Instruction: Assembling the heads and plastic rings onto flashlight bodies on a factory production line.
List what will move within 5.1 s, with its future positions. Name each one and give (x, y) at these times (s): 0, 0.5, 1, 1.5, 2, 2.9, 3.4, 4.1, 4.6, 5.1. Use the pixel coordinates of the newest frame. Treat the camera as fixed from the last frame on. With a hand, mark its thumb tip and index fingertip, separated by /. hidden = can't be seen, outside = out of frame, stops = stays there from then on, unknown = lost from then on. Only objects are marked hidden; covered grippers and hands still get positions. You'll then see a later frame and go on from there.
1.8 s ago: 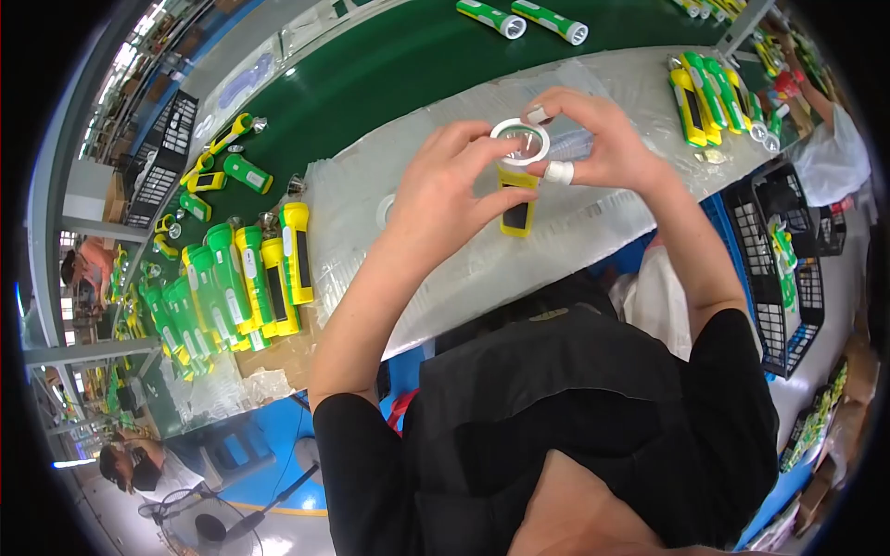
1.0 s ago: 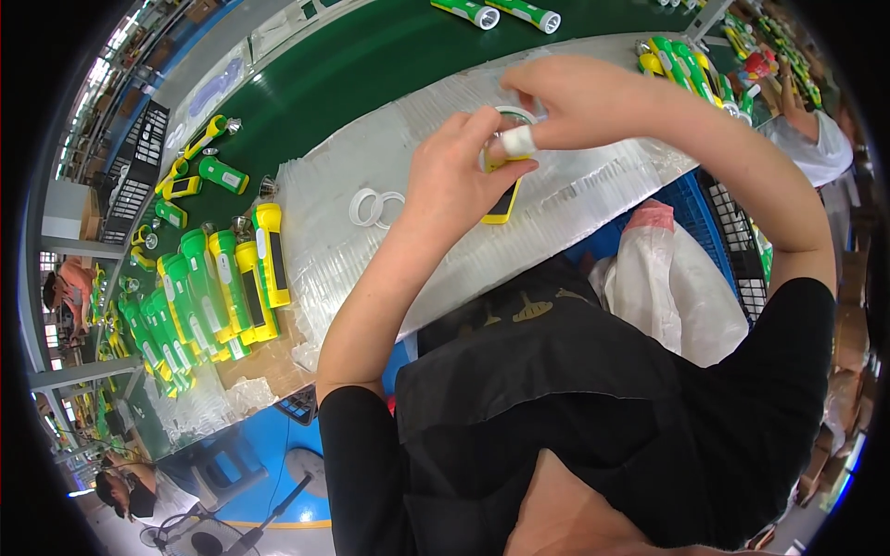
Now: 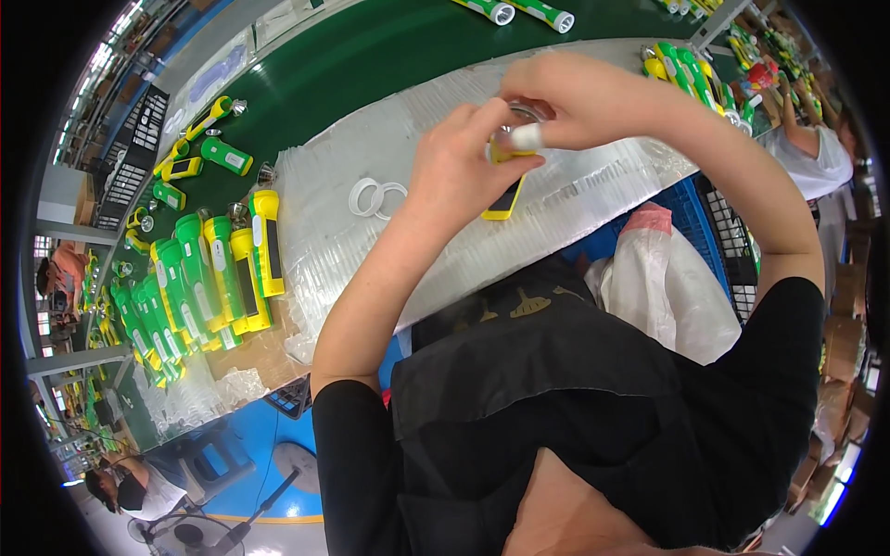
green and yellow flashlight: (506, 181) (505, 177) (463, 84) outside outside stops
white plastic ring: (520, 125) (525, 122) (470, 62) (505, 28) (535, 3) stops
green and yellow flashlight: (227, 156) (227, 156) (227, 156) (241, 152) (457, 136) (547, 212) (581, 187) (519, 215) (460, 167) (467, 159)
white plastic ring: (366, 197) (366, 197) (366, 197) (366, 197) (366, 197) (366, 197) (366, 197) (366, 197) (366, 197) (433, 121)
left hand: (534, 156)/(510, 121) (528, 160)/(517, 113) (471, 106)/(451, 71) (263, 147)/(247, 139) (465, 171)/(459, 135) (533, 184)/(544, 161) (522, 151)/(512, 116) (490, 189)/(506, 165) (392, 181)/(380, 136) (441, 157)/(422, 135)
right hand: (515, 139)/(526, 107) (515, 135)/(521, 102) (466, 54)/(459, 53) (476, 16)/outside (460, 99)/(449, 106) (512, 189)/(495, 169) (572, 151)/(540, 150) (493, 195)/(470, 186) (452, 151)/(428, 137) (448, 152)/(428, 130)

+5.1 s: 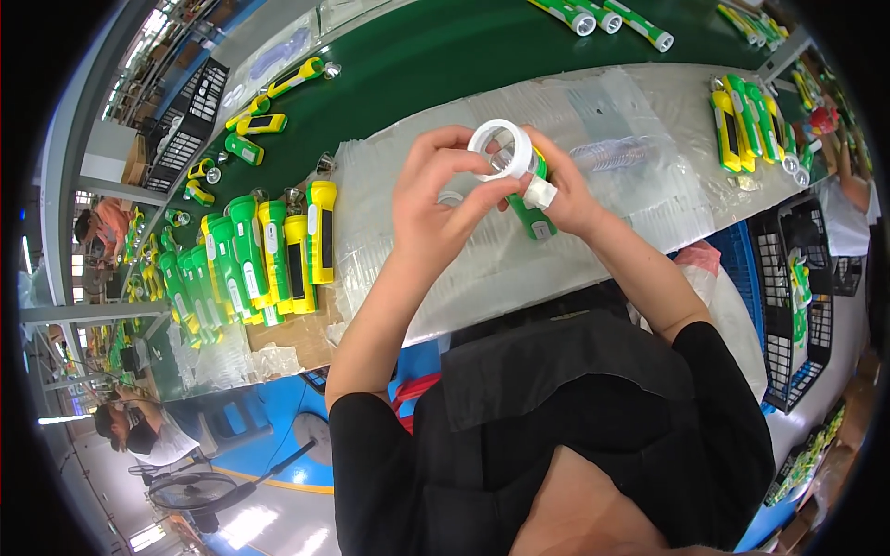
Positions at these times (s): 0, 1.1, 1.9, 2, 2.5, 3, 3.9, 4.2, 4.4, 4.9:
green and yellow flashlight: (530, 199) (556, 199) (554, 200) (554, 201) (566, 157) (494, 69) outside stops
white plastic ring: (499, 150) (574, 158) (572, 151) (576, 155) (590, 134) (521, 51) (560, 10) stops
green and yellow flashlight: (295, 76) (295, 76) (295, 76) (295, 76) (295, 76) (295, 76) (510, 87) (566, 211) (573, 220) (573, 280)
left hand: (502, 184)/(485, 158) (585, 192)/(575, 157) (581, 183)/(572, 153) (581, 183)/(572, 152) (579, 195)/(546, 97) (469, 90)/(454, 46) (499, 69)/(454, 33) (525, 125)/(546, 141) (540, 168)/(561, 196) (538, 213)/(558, 205)
right hand: (510, 178)/(492, 148) (599, 179)/(584, 147) (573, 172)/(591, 125) (567, 177)/(580, 127) (591, 163)/(577, 113) (518, 38)/(515, 35) (474, 93)/(485, 53) (530, 223)/(532, 171) (538, 231)/(562, 175) (533, 252)/(530, 221)

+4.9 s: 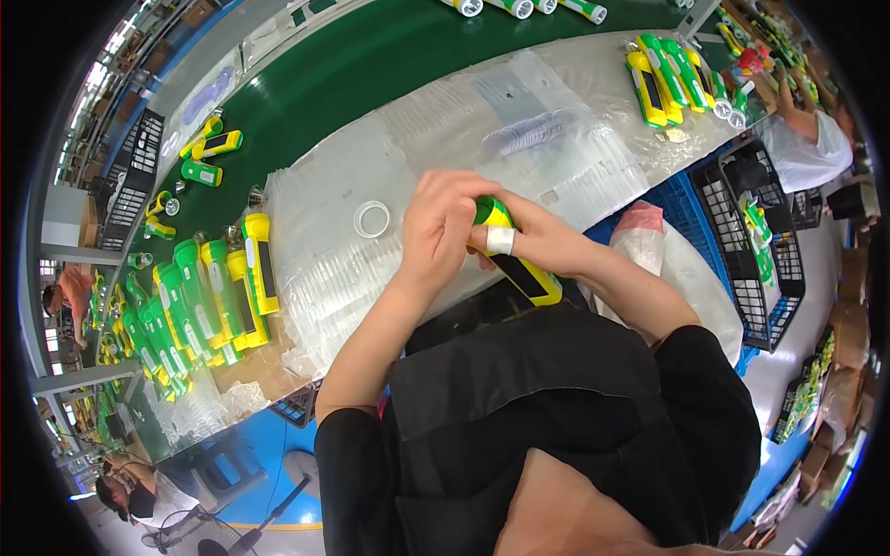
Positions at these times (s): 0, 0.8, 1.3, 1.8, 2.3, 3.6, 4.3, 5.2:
green and yellow flashlight: (517, 256) (549, 226) (505, 261) (454, 262) (427, 207) (434, 196) (439, 205) (464, 210)
white plastic ring: (371, 220) (371, 220) (371, 220) hidden hidden (373, 160) (405, 178) (481, 160)
left hand: (465, 192)/(487, 184) (498, 158)/(484, 124) (469, 218)/(486, 187) (420, 228)/(432, 186) (368, 243)/(364, 207) (399, 190)/(385, 163) (424, 219)/(410, 171) (493, 190)/(475, 153)
right hand: (470, 233)/(465, 207) (544, 168)/(519, 166) (476, 213)/(454, 207) (412, 239)/(400, 215) (390, 192)/(389, 162) (409, 198)/(399, 161) (436, 197)/(416, 136) (505, 168)/(484, 146)

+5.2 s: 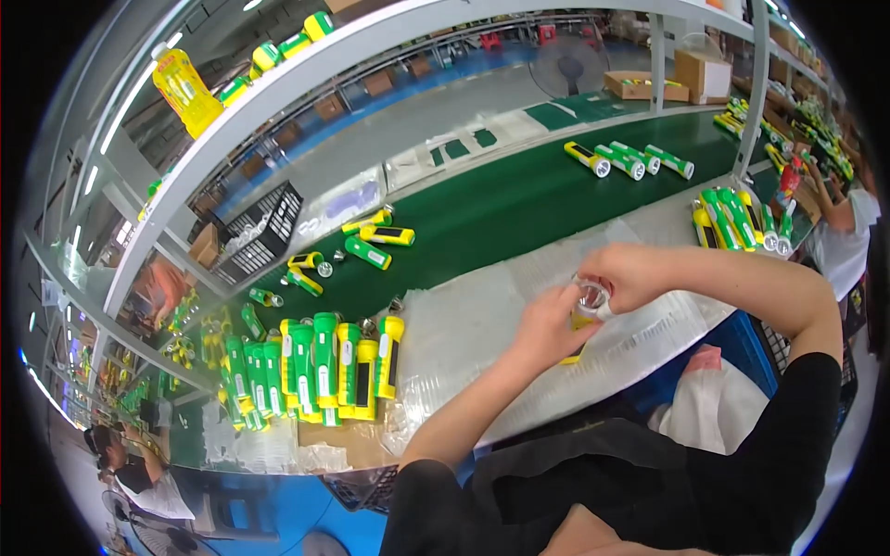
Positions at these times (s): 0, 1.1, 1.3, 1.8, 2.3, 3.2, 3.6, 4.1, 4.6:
green and yellow flashlight: (580, 329) (568, 321) (557, 318) (553, 382) (506, 191) hidden hidden hidden hidden
white plastic ring: (594, 296) (573, 290) (556, 280) (530, 345) (498, 180) hidden hidden hidden hidden
bunch of white plastic rings: hidden hidden hidden hidden hidden (684, 460) (672, 470) (664, 470) (664, 470)
left hand: (598, 321)/(589, 292) (585, 308)/(576, 285) (571, 309)/(559, 287) (565, 334)/(556, 319) (527, 181)/(518, 167) (672, 461)/(681, 451) (638, 468)/(669, 457) (630, 467)/(655, 461) (634, 467)/(655, 462)
right hand: (608, 304)/(595, 288) (577, 304)/(591, 281) (561, 313)/(570, 279) (571, 404)/(554, 392) (666, 357)/(675, 339) (665, 479)/(677, 476) (660, 496)/(684, 479) (651, 489)/(667, 477) (648, 491)/(656, 490)

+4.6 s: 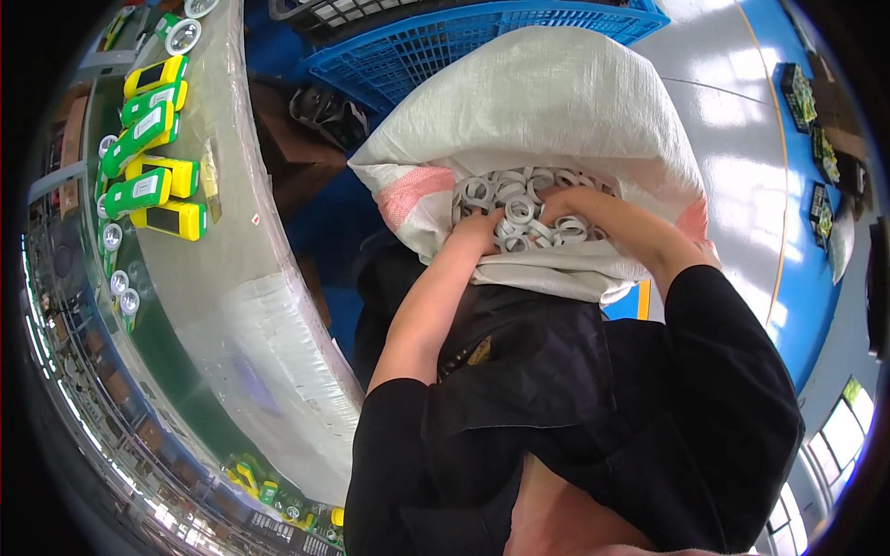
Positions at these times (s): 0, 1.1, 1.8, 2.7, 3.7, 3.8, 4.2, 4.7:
bunch of white plastic rings: (519, 215) (509, 226) (520, 207) (597, 130) (287, 191) (232, 285) (304, 429) (313, 412)
left hand: (497, 255)/(503, 212) (490, 254)/(495, 221) (503, 232)/(505, 199) (565, 166)/(568, 141) (304, 357)/(255, 304) (274, 408)/(234, 376) (327, 475)/(306, 471) (347, 490)/(319, 493)
right hand: (538, 242)/(543, 206) (522, 241)/(519, 221) (539, 224)/(523, 205) (613, 174)/(590, 124) (313, 369)/(267, 329) (272, 420)/(238, 389) (319, 484)/(303, 482) (325, 473)/(310, 480)

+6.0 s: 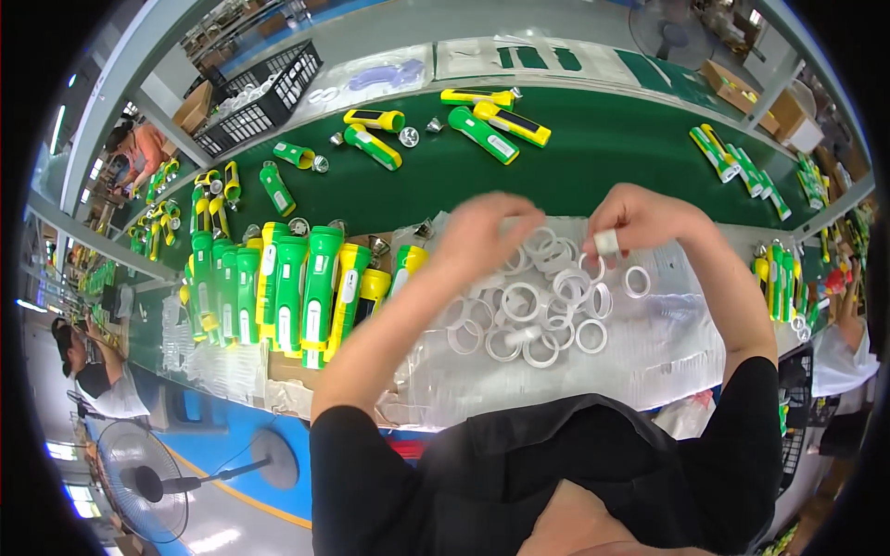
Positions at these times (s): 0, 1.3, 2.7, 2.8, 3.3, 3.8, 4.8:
green and yellow flashlight: (483, 136) (475, 125) (181, 234) (165, 254) (178, 295) hidden hidden
green and yellow flashlight: (373, 146) (315, 98) hidden hidden hidden hidden hidden
green and yellow flashlight: (277, 188) (277, 188) (277, 188) (277, 188) (277, 188) (285, 175) (351, 194)
green and yellow flashlight: (295, 156) (295, 156) (295, 156) (295, 156) (295, 151) (300, 149) (359, 162)
yellow flashlight with black panel: hidden hidden hidden (195, 188) (195, 188) (200, 189) (171, 217)
left hand: (531, 227)/(529, 201) (324, 126)/(303, 124) (179, 230)/(187, 215) (164, 246)/(155, 245) (176, 275)/(170, 275) (215, 198)/(211, 190) (177, 238)/(170, 220)
right hand: (591, 258)/(589, 260) (485, 135)/(478, 141) (211, 250)/(207, 220) (227, 250)/(221, 221) (311, 167)/(316, 154) (316, 183)/(324, 161) (401, 197)/(400, 175)

